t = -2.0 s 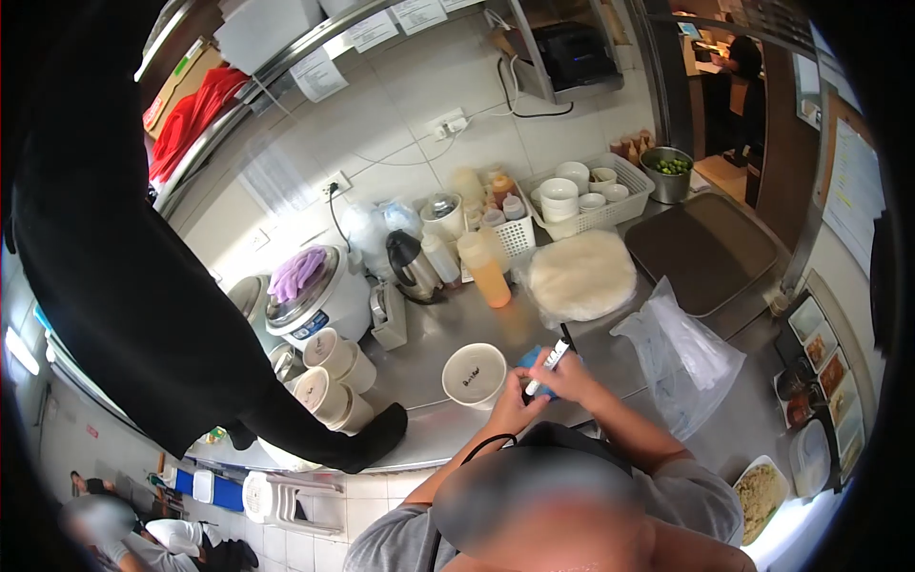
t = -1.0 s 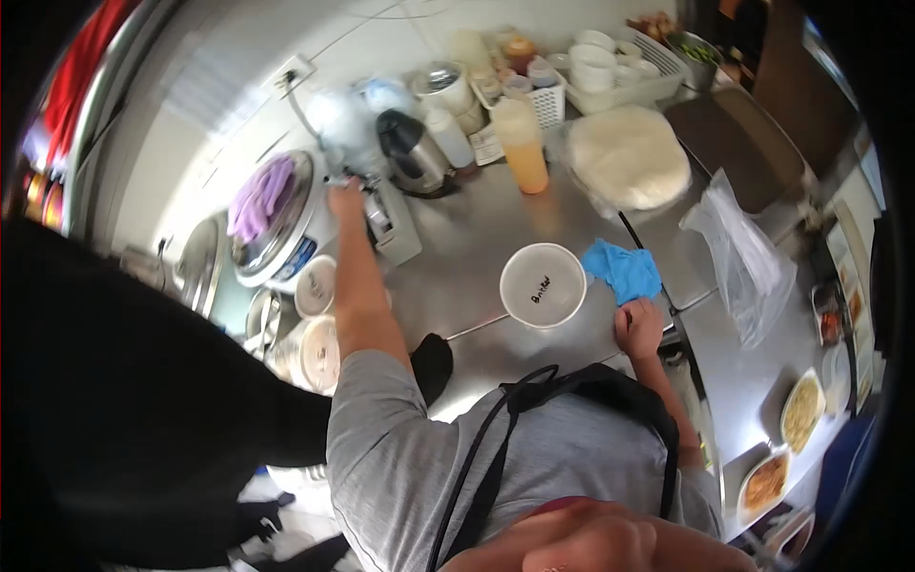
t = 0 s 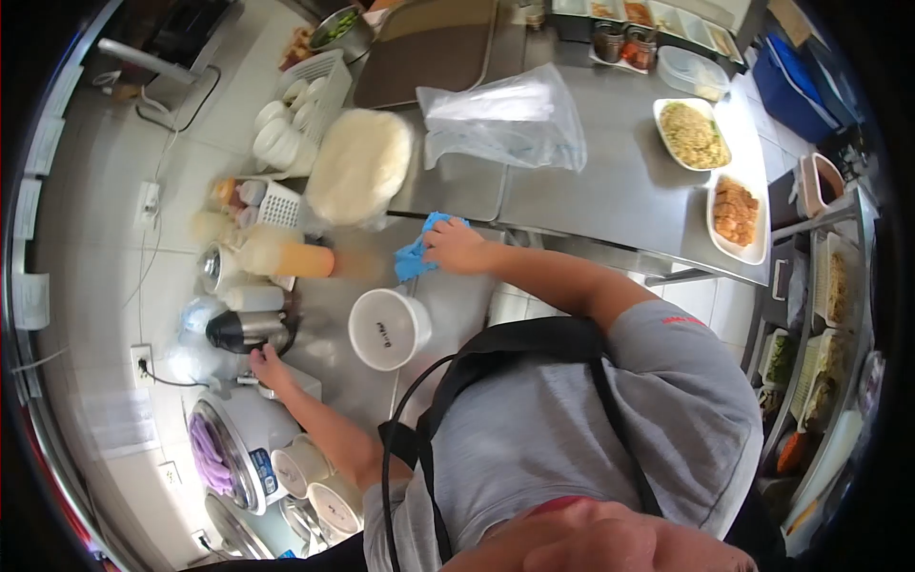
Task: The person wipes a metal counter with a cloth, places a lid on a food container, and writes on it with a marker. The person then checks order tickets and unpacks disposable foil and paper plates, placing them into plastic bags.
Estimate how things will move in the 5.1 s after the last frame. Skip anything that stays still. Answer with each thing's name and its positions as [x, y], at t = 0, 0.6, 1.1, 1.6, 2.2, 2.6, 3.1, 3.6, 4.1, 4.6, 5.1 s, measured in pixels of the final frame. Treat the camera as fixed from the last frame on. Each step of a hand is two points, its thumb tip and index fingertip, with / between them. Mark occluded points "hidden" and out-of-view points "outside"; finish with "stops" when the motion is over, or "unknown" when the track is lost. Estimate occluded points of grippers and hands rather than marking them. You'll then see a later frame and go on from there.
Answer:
blue cleaning cloth: [425, 249] [558, 182] [556, 185] [552, 186] [549, 185] [548, 183] [545, 183] [547, 175] stops
white lidded food container with handwritten label: [387, 329] [409, 291] [426, 230] [424, 229] [424, 229] [424, 229] [424, 229] [424, 229] [414, 231] [394, 242] [382, 235]
left hand: [265, 346]/[255, 352] [379, 314]/[379, 309] [387, 250]/[395, 252] [248, 311]/[252, 300] unknown
right hand: [442, 262]/[426, 257] [579, 209]/[570, 191] [576, 208]/[567, 189] [575, 206]/[566, 188] [576, 205]/[566, 186] [575, 203]/[566, 184] [575, 204]/[563, 183] [450, 252]/[420, 208] [443, 259]/[406, 244] [418, 270]/[386, 264] [396, 269]/[378, 266]

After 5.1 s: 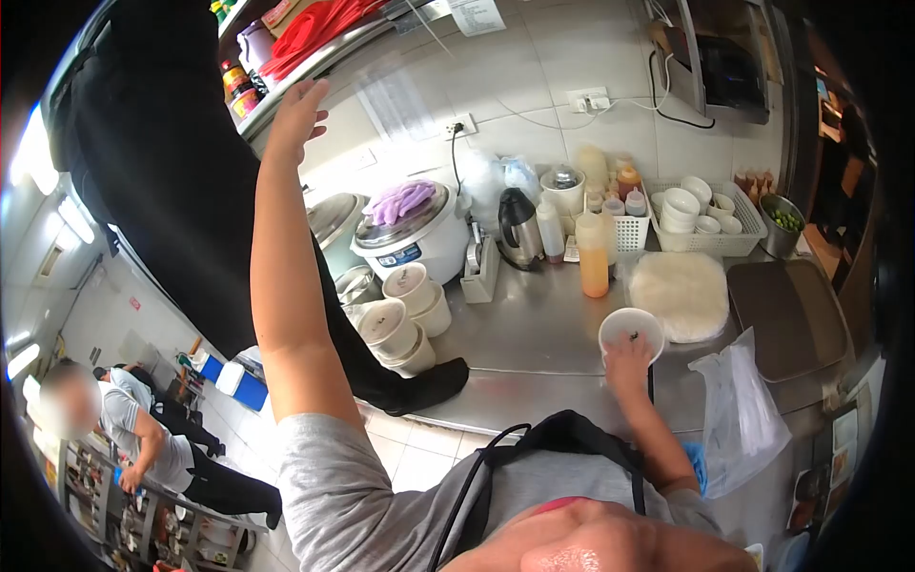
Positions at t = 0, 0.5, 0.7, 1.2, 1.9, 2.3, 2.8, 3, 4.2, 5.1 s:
white lidded food container with handwritten label: [631, 337] [529, 316] stops
plastic-wrapped pack of paper plates: hidden hidden hidden [399, 21] [613, 362] [608, 364] [612, 359] [616, 358] [625, 352] [619, 345]
left hand: [326, 80]/[313, 84] outside/[265, 9] outside [388, 40]/[379, 29] [568, 354]/[558, 333] [628, 410]/[634, 395] [625, 393]/[625, 391] [624, 380]/[626, 378] [629, 379]/[627, 372] [609, 346]/[611, 349]
right hand: [608, 359]/[607, 343] [520, 344]/[514, 326] [524, 357]/[522, 337] [617, 354]/[619, 338] [650, 368]/[645, 373] [656, 387]/[651, 391] [650, 395]/[648, 397] [649, 395]/[656, 391] [646, 378]/[667, 372] [651, 333]/[653, 334]

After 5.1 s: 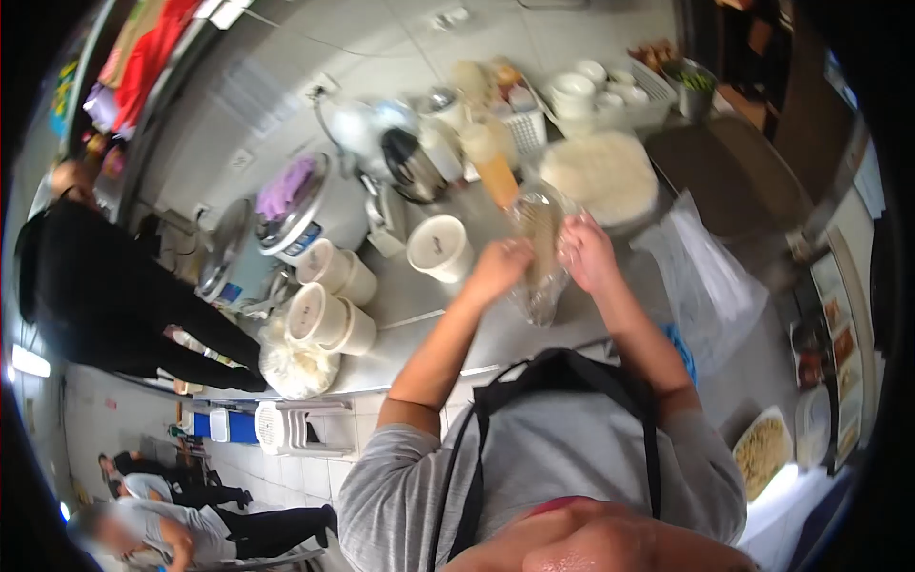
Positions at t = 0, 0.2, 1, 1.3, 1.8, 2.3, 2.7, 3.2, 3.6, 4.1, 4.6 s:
plastic-wrapped pack of paper plates: [539, 250] [552, 273] [549, 268] [548, 269] [560, 239] [552, 316] stops
stack of silver foil paper plates: hidden hidden hidden hidden [554, 230] [543, 186] [566, 201] [556, 221] [542, 203] [548, 204] [553, 199]
left hand: [529, 254]/[534, 256] [532, 252]/[543, 262] [541, 266]/[548, 268] [539, 271]/[545, 275] [550, 271]/[549, 265] [516, 263]/[523, 245] [549, 275]/[552, 247] [505, 233]/[496, 195] [559, 272]/[536, 223] [564, 265]/[541, 218] [552, 250]/[559, 218]
right hand: [571, 226]/[573, 226] [577, 235]/[576, 231] [583, 252]/[581, 249] [579, 254]/[577, 251] [564, 266]/[586, 219] [632, 233]/[635, 207] [605, 256]/[595, 243] [623, 222]/[598, 190] [589, 224]/[592, 178] [596, 224]/[597, 180] [597, 231]/[602, 181]

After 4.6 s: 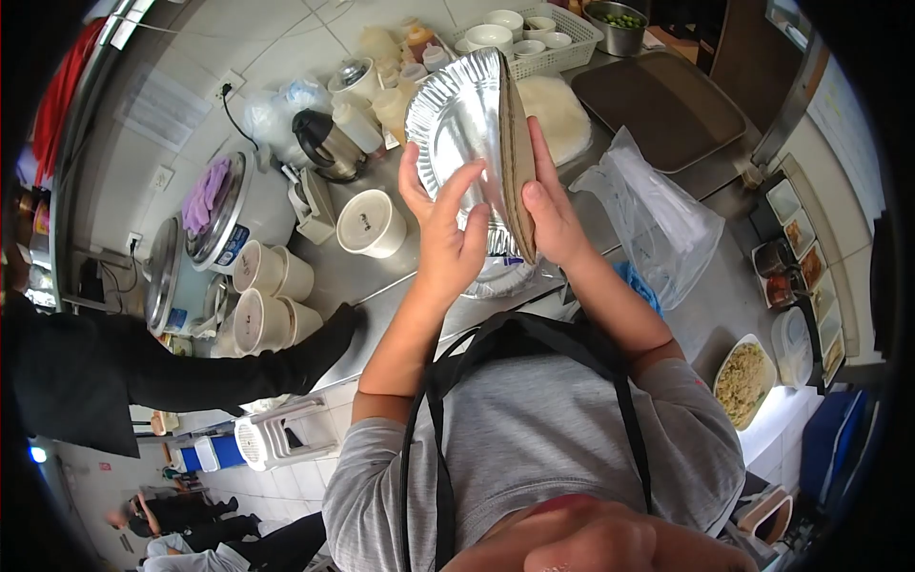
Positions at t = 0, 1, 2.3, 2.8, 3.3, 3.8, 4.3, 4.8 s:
stack of silver foil paper plates: [475, 150] [486, 152] [487, 156] [486, 158] [488, 160] [490, 160] [500, 141] [431, 213]
left hand: [483, 207]/[484, 170] [521, 224]/[506, 202] [518, 224]/[501, 206] [509, 222]/[495, 208] [506, 222]/[493, 208] [508, 221]/[493, 207] [444, 176]/[394, 146] [414, 243]/[410, 228]

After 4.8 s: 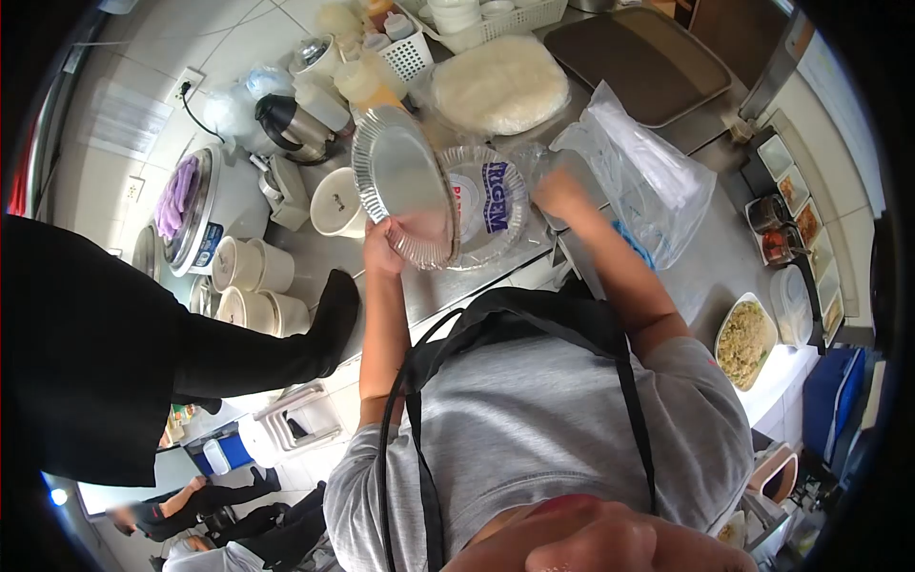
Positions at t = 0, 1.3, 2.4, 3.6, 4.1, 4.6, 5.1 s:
stack of silver foil paper plates: [405, 186] [437, 203] [458, 188] [398, 194] [403, 191] [426, 177] [403, 198]
single silver foil paper plate: hidden hidden hidden hidden [491, 88] [425, 167] hidden
left hand: [390, 219]/[385, 204] [402, 233]/[398, 226] [397, 213]/[400, 204] [358, 238]/[356, 224] [358, 234]/[355, 221] [359, 224]/[365, 205] [358, 242]/[356, 229]
right hand: [541, 191]/[546, 192] [516, 182]/[518, 180] [522, 138]/[535, 132] [517, 165]/[522, 159] [585, 60]/[576, 36] [497, 121]/[495, 104] [520, 135]/[521, 132]

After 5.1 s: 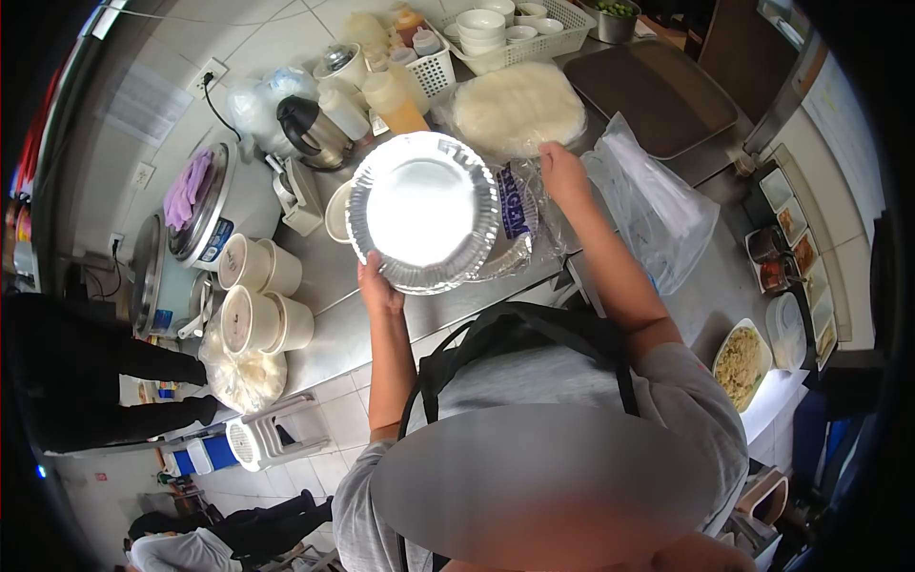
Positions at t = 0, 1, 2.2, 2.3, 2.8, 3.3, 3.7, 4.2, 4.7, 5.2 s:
plastic-wrapped pack of paper plates: [510, 222] [492, 226] [559, 215] stops
stack of silver foil paper plates: [423, 212] [422, 206] [658, 193] [709, 219] [757, 301] [685, 248] [682, 258] [676, 242] [719, 276] [794, 230]
translucent plastic bag with white contents: [655, 200] [655, 200] hidden hidden [661, 195] [649, 181] [641, 184] [661, 186] [670, 188] [684, 176]
left hand: [375, 251]/[373, 238] [375, 245]/[376, 233] [593, 165]/[592, 154] [648, 163]/[653, 163] [671, 242]/[665, 237] [640, 212]/[638, 205] [656, 208]/[650, 189] [691, 209]/[687, 204] [666, 167]/[661, 165] [673, 67]/[675, 71]
right hand: [541, 160]/[541, 157] [511, 185]/[519, 180] [714, 231]/[711, 219] [752, 280]/[752, 261] [763, 346]/[778, 330] [706, 290]/[709, 278] [700, 297]/[708, 279] [686, 279]/[694, 261] [730, 326]/[748, 302] [788, 309]/[800, 302]

